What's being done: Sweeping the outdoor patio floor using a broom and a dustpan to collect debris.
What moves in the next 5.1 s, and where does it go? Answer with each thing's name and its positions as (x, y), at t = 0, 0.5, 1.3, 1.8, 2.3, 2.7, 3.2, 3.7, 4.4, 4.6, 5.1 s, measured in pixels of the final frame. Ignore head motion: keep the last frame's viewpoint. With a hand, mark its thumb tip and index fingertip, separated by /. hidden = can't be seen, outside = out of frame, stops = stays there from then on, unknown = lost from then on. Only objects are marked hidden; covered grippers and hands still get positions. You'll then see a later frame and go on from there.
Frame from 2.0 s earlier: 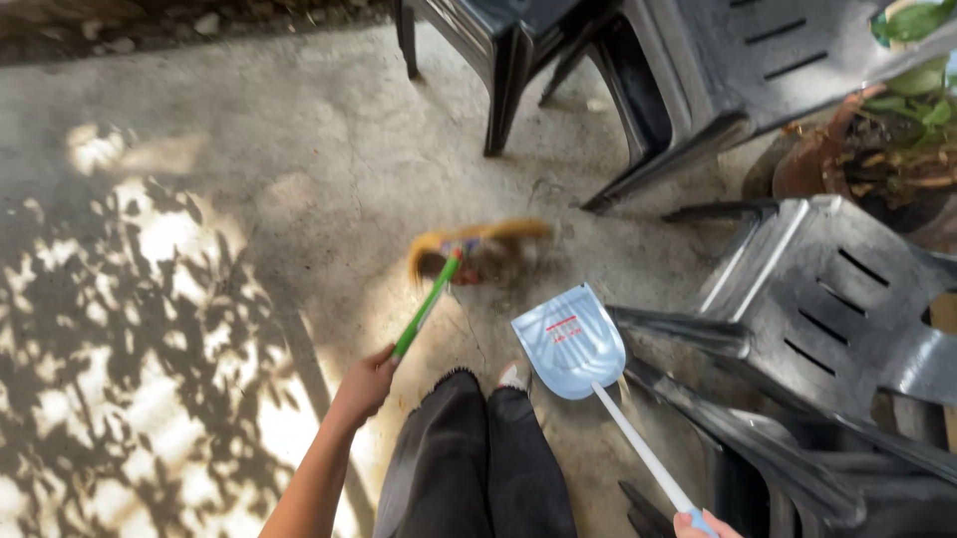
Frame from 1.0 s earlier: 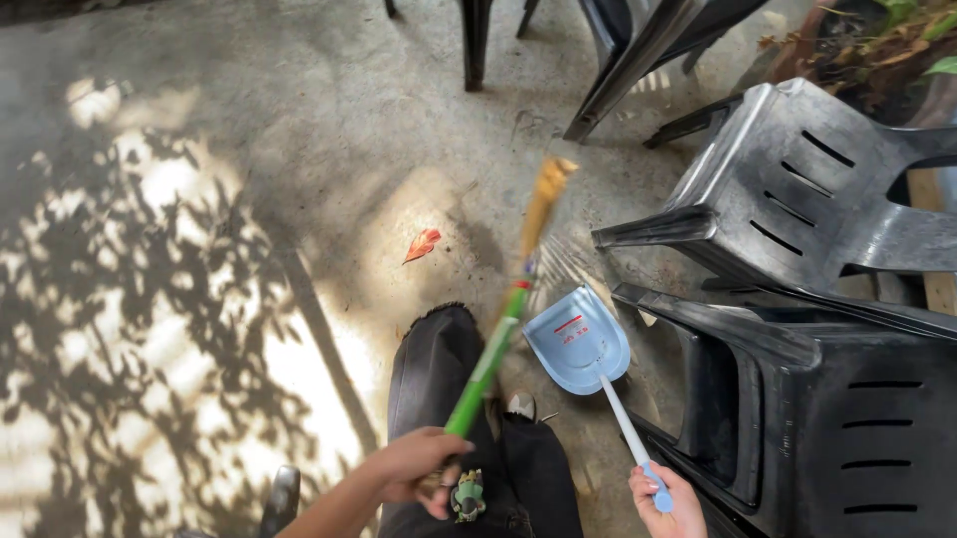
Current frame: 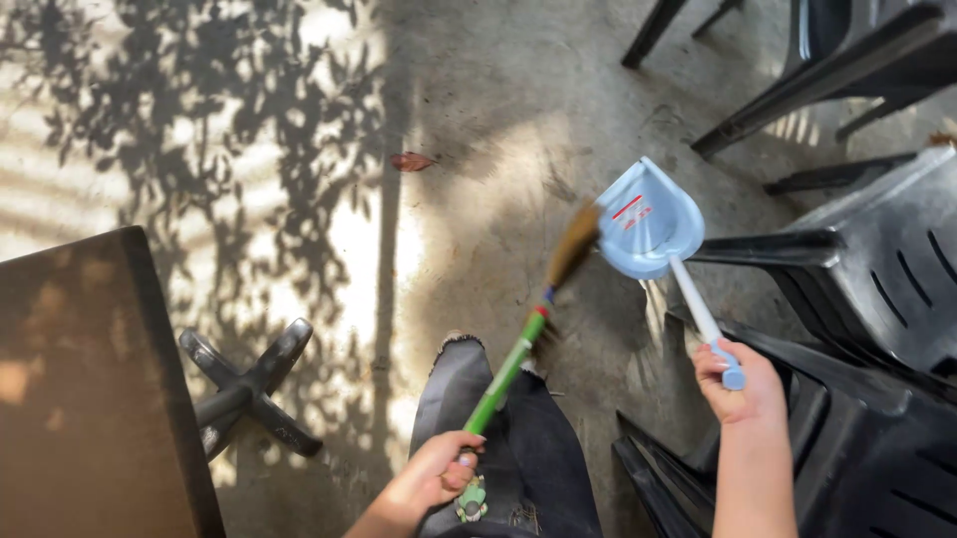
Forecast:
straw broom with green handle: (538, 317) (397, 253) (506, 192) (528, 129) (516, 130) (513, 60) (597, 62) (353, 62) outside outside outside
light blue long-handled dustpan: (664, 245) (621, 177) (636, 56) outside outside outside outside outside outside outside outside
reddish-orange fallen leaf: (411, 161) (411, 161) (411, 161) (411, 161) (411, 161) (411, 161) (411, 161) (411, 161) (411, 161) (411, 161) (231, 42)
left hand: (479, 433)/(475, 445) (439, 347)/(437, 350) (490, 248)/(490, 253) (550, 260)/(536, 261) (521, 186)/(517, 191) (568, 161)/(570, 175) (610, 163)/(608, 165) (376, 122)/(368, 126) (559, 22)/(556, 27) (439, 53)/(436, 59) outside
right hand: (718, 342)/(704, 346) (754, 307)/(734, 311) (759, 166)/(741, 177) (774, 87)/(754, 104) (779, 6)/(761, 28) outside outside outside outside outside outside

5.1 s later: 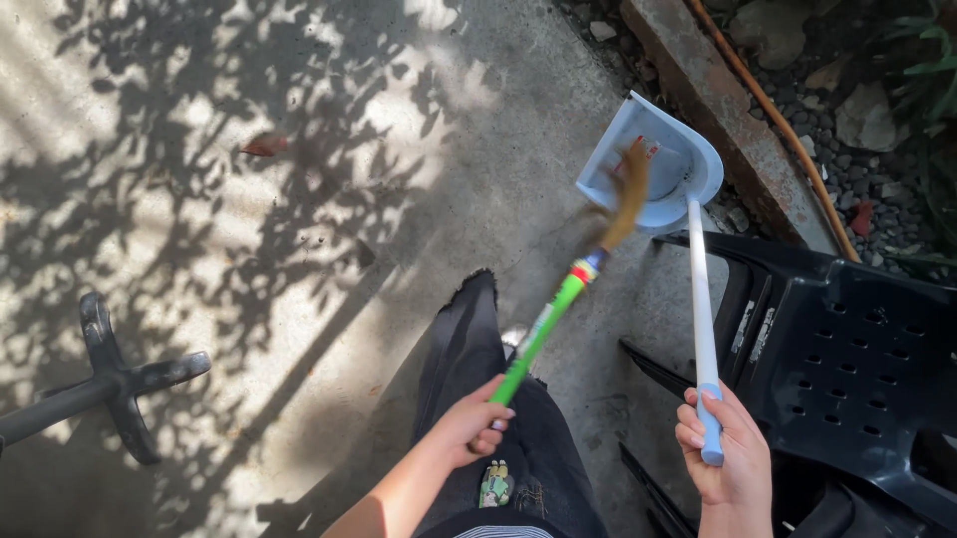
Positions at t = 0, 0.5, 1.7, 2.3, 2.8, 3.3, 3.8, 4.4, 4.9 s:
straw broom with green handle: (577, 279) (471, 153) (612, 23) outside outside outside outside outside outside
light blue long-handled dustpan: (674, 184) (736, 104) outside outside outside outside outside outside outside
left hand: (509, 411)/(504, 371) (446, 221)/(440, 218) (617, 139)/(587, 133) (553, 76)/(544, 70) (582, 49)/(578, 49) outside outside outside outside
right hand: (707, 395)/(696, 377) (782, 312)/(768, 302) (877, 75)/(855, 81) outside/(842, 12) outside outside outside outside outside

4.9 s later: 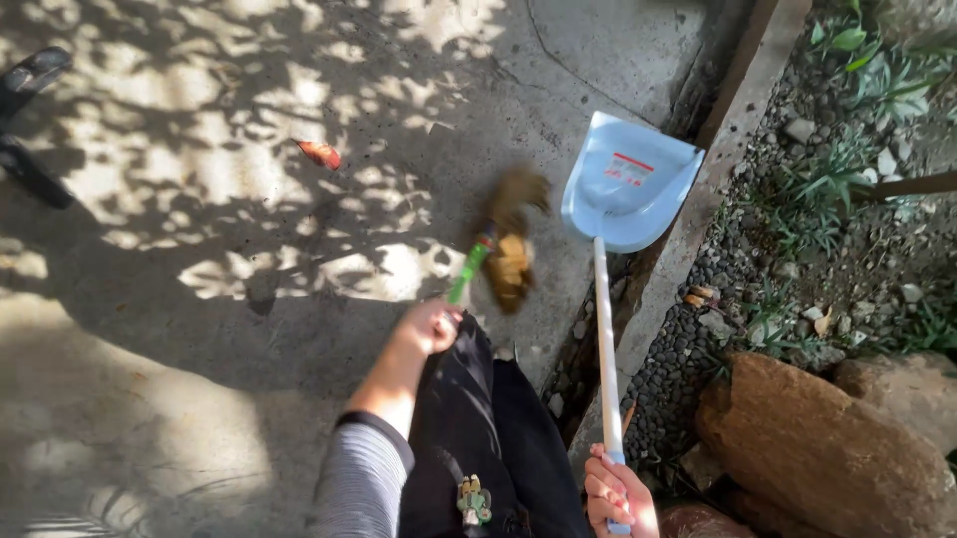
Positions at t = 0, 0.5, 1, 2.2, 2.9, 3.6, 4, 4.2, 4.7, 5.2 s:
straw broom with green handle: (480, 251) (483, 244) (384, 159) (237, 386) (193, 439) (363, 158) (163, 436) (162, 423) (197, 175) (169, 318)
light blue long-handled dustpan: (615, 214) (553, 158) (465, 126) (260, 222) (265, 116) (338, 48) (254, 114) (218, 107) (132, 40) outside
left hand: (459, 311)/(450, 314) (458, 353)/(449, 355) (387, 347)/(385, 345) (303, 362)/(291, 370) (311, 502)/(314, 505) (429, 254)/(420, 266) (270, 469)/(276, 472) (252, 397)/(253, 400) (259, 294)/(258, 295) (270, 299)/(266, 305)
right hand: (612, 454)/(603, 450) (602, 383)/(594, 381) (591, 327)/(583, 330) (432, 321)/(427, 328) (413, 227)/(414, 232) (512, 183)/(505, 188) (418, 198)/(414, 204) (390, 202)/(385, 208) (322, 177)/(318, 182) (391, 105)/(383, 112)

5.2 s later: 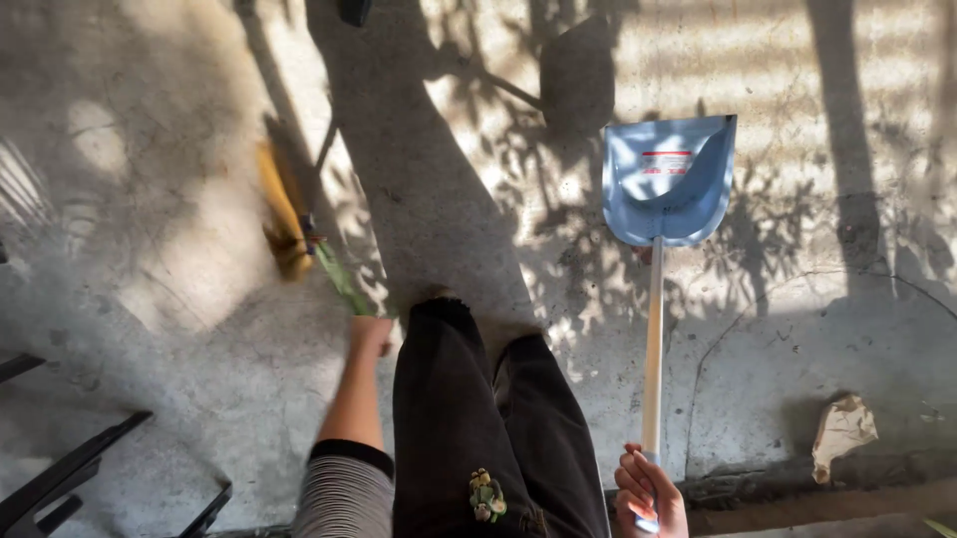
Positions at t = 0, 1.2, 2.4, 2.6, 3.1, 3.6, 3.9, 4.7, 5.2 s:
straw broom with green handle: (318, 248) (555, 293) (386, 112) (408, 86) (228, 154) (586, 45) (434, 49) (686, 80) (437, 127)
light blue long-handled dustpan: (662, 214) (725, 256) (462, 54) (468, 6) (590, 1) outside outside outside (881, 26)
left hand: (392, 330)/(381, 319) (577, 385)/(576, 379) (412, 207)/(410, 210) (402, 208)/(402, 212) (303, 215)/(303, 219) (576, 151)/(570, 157) (429, 207)/(409, 201) (600, 192)/(596, 193) (500, 218)/(485, 213)
right hand: (644, 456)/(634, 445) (718, 479)/(708, 470) (556, 268)/(541, 266) (566, 230)/(550, 226) (646, 222)/(632, 213) (754, 199)/(737, 190) (796, 185)/(777, 176) (793, 269)/(779, 259) (849, 285)/(834, 275)

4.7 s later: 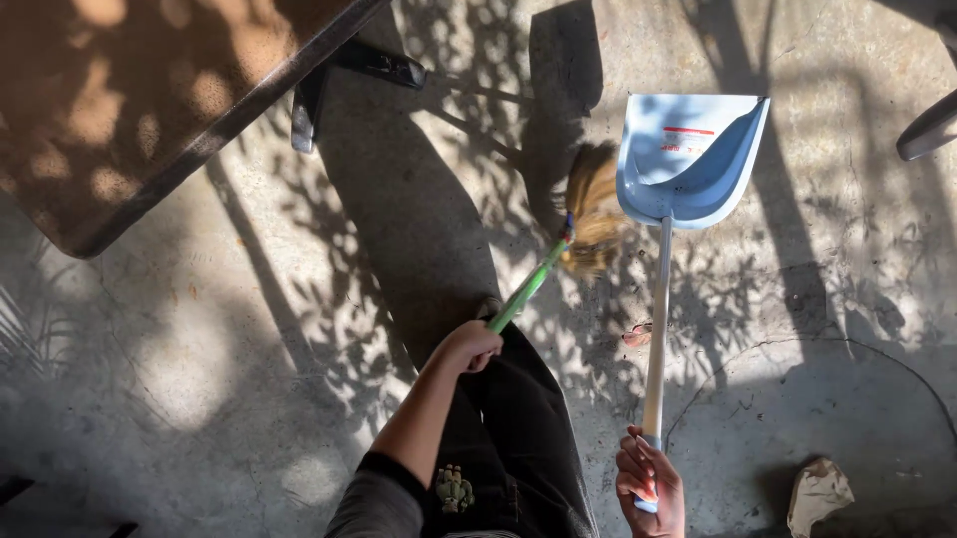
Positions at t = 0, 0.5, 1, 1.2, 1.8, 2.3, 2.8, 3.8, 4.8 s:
straw broom with green handle: (564, 245) (351, 296) (644, 327) (540, 329) (169, 487) outside outside (11, 237) outside
light blue long-handled dustpan: (676, 194) (701, 225) (698, 217) (641, 218) (294, 291) outside outside outside outside
left hand: (497, 349)/(494, 348) (413, 370)/(403, 363) (613, 421)/(607, 417) (525, 473)/(514, 458) outside (104, 522)/(102, 530) outside (32, 325)/(14, 330) (31, 152)/(47, 164)
right hand: (646, 445)/(634, 433) (701, 453)/(688, 443) (727, 459)/(712, 452) (699, 438)/(685, 434) (432, 390)/(435, 393) (159, 324)/(159, 330) outside outside outside

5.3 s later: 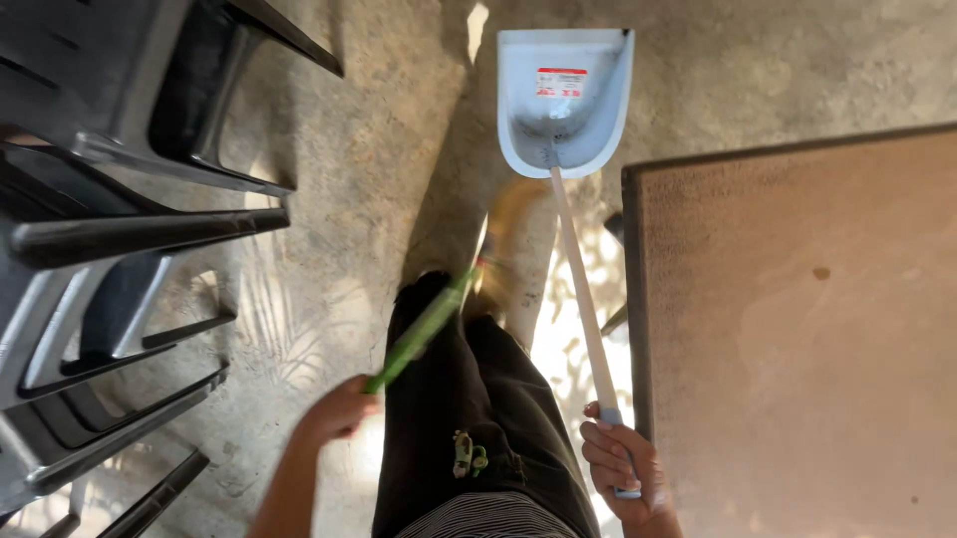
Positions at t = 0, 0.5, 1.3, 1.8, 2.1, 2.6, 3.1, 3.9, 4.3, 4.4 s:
straw broom with green handle: (474, 272) (447, 155) (374, 53) (646, 92) outside outside outside outside outside outside
light blue long-handled dustpan: (556, 140) (589, 26) outside outside outside outside outside outside outside outside
left hand: (380, 402)/(383, 389) (447, 227)/(445, 231) (426, 162)/(424, 168) (561, 165)/(555, 162) (362, 66)/(359, 71) outside/(425, 4) outside outside outside outside
right hand: (602, 424)/(591, 415) (597, 301)/(587, 293) (610, 159)/(608, 158) (672, 65)/(665, 58) outside outside outside outside outside outside

